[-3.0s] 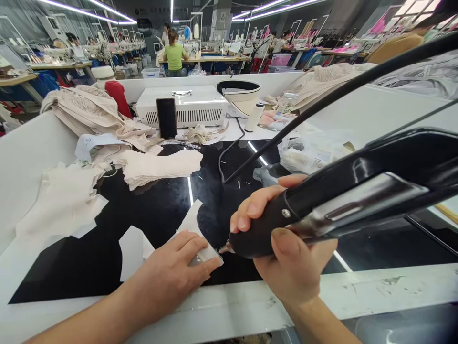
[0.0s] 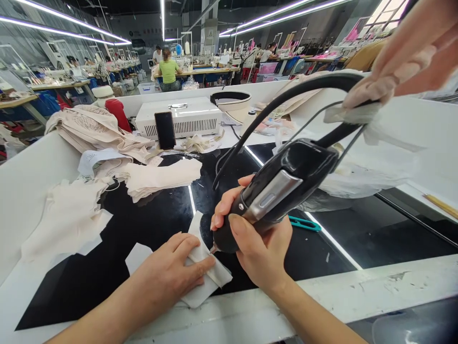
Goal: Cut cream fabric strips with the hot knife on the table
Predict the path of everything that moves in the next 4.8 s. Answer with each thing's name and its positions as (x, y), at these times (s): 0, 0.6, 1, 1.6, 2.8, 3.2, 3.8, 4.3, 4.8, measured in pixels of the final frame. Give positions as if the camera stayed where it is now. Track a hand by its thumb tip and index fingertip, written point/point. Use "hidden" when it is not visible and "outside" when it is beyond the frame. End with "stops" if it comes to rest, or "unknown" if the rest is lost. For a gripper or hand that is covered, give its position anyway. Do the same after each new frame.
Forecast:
black electric hot knife: (276, 193) (265, 192) (267, 194) (261, 193) (224, 170) (240, 168) (292, 165) (305, 160) (305, 160)
cream fabric piece: (195, 268) (194, 272) (187, 275) (190, 274) (192, 274) (187, 276) (184, 277) (180, 270) (174, 280)
left hand: (196, 271)/(213, 258) (197, 261)/(205, 253) (181, 244)/(205, 243) (172, 248)/(199, 251) (175, 250)/(200, 249) (173, 246)/(198, 247) (208, 253)/(209, 256) (205, 244)/(199, 241) (206, 251)/(197, 252)
right hand: (222, 209)/(242, 202) (216, 209)/(234, 198) (217, 212)/(236, 193) (224, 213)/(239, 187) (205, 187)/(220, 166) (208, 188)/(225, 175) (245, 230)/(249, 185) (278, 226)/(272, 214) (284, 224)/(284, 225)

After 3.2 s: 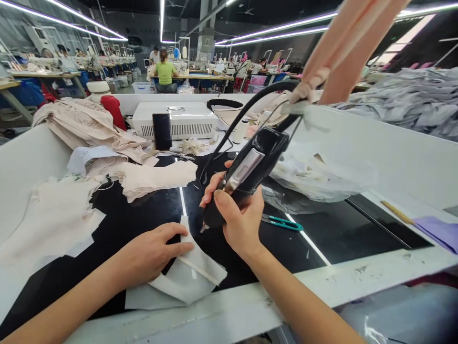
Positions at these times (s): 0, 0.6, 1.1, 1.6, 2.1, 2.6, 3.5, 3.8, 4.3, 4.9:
black electric hot knife: (247, 172) (292, 172) (302, 168) stops
cream fabric piece: (182, 275) (179, 276) (175, 269) (170, 279) (175, 288) (172, 291) (169, 292) stops
teal thread snips: (281, 223) (281, 223) (265, 220) (270, 222) (273, 260) (237, 268) (229, 274) (227, 277) (229, 280) (225, 281)
left hand: (169, 246)/(194, 247) (203, 253)/(203, 256) (200, 244)/(194, 241) (201, 250)/(192, 251) (225, 274)/(210, 271) (225, 287)/(213, 275) (222, 284)/(216, 282) (221, 284)/(216, 286) (219, 285)/(212, 286) (219, 287)/(213, 288)
right hand: (212, 189)/(226, 178) (240, 229)/(244, 188) (267, 227)/(262, 216) (273, 225)/(272, 226) (264, 256)/(258, 255) (219, 272)/(224, 283) (234, 276)/(224, 285) (230, 273)/(229, 297) (231, 276)/(225, 293) (224, 274)/(221, 295)

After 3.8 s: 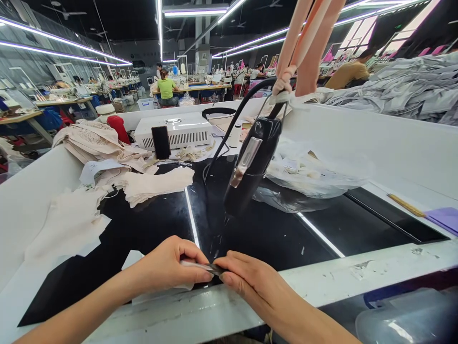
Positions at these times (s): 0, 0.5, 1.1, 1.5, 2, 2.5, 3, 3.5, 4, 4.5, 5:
cream fabric piece: (165, 285) (164, 285) (162, 286) (161, 286) (161, 286) (161, 288) (161, 288) (162, 289) (163, 286) (169, 286) (166, 275)
teal thread snips: (217, 270) (218, 272) (213, 272) (212, 271) (212, 270) (211, 272) (209, 273) (209, 272) (228, 261) (258, 221) (272, 223)
left hand: (212, 277)/(208, 280) (209, 277)/(205, 281) (209, 279)/(205, 282) (209, 279)/(205, 283) (207, 277)/(203, 282) (207, 280)/(204, 284) (204, 282)/(199, 287) (206, 282)/(204, 288) (210, 281)/(206, 285) (208, 266)/(204, 275) (189, 244)/(187, 256)
right hand: (219, 266)/(221, 290) (220, 269)/(218, 288) (213, 266)/(214, 289) (213, 266)/(215, 285) (214, 265)/(214, 282) (213, 271)/(209, 284) (210, 271)/(213, 289) (211, 270)/(210, 284) (231, 262)/(223, 266) (256, 229)/(258, 216) (189, 271)/(180, 281)

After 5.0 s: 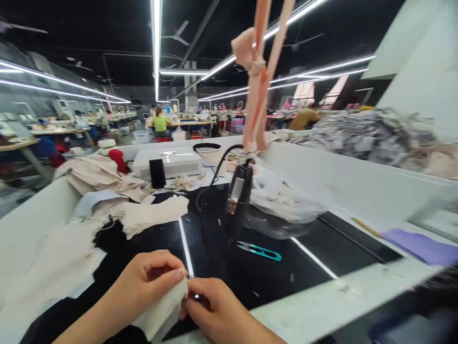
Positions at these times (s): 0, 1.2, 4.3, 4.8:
cream fabric piece: (163, 311) (145, 209) (153, 210) (153, 210)
left hand: (186, 272)/(184, 286) (126, 211)/(130, 213) (64, 244)/(58, 244) (67, 239)/(62, 244)
right hand: (185, 307)/(176, 320) (174, 204)/(165, 202) unknown

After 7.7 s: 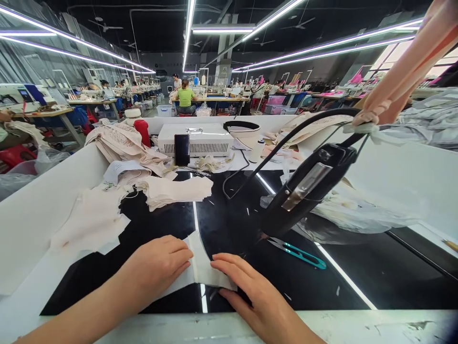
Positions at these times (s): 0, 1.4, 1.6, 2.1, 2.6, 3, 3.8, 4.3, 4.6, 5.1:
black electric hot knife: (309, 188) (263, 189) (264, 186) (262, 188) (264, 189) (263, 188) (263, 190) (263, 191) (259, 191) (254, 192)
cream fabric piece: (195, 268) (171, 284) stops
left hand: (185, 259)/(189, 265) (225, 282)/(230, 271) (224, 282)/(229, 272) (222, 280)/(229, 271) (223, 277)/(226, 266) stops
right hand: (226, 286)/(208, 268) (243, 201)/(250, 182) (245, 204)/(251, 184) (242, 206)/(248, 187) (243, 205)/(249, 187) (244, 205)/(249, 187) (241, 204)/(248, 188) (240, 204)/(246, 187) (236, 204)/(244, 188) (232, 208)/(239, 188)

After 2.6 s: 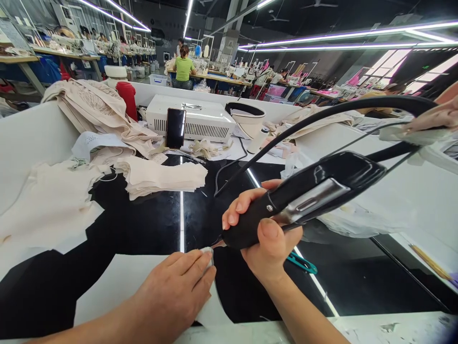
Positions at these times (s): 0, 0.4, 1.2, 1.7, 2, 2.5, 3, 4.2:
black electric hot knife: (304, 199) (303, 198) (300, 200) (298, 201) (289, 200) (283, 202) (327, 203) (349, 230)
cream fabric piece: (148, 288) (147, 288) (147, 287) (147, 288) (146, 288) (146, 288) (149, 271) (135, 270)
left hand: (211, 281)/(215, 267) (212, 284)/(214, 266) (210, 284)/(212, 265) (210, 284)/(212, 265) (211, 286)/(212, 266) (210, 286)/(212, 265) (192, 254)/(197, 243) (215, 294)/(220, 271)
right hand: (259, 215)/(264, 186) (261, 216)/(265, 187) (256, 212)/(263, 187) (254, 212)/(261, 187) (249, 211)/(258, 187) (243, 217)/(252, 188) (274, 216)/(281, 190) (296, 242)/(299, 208)

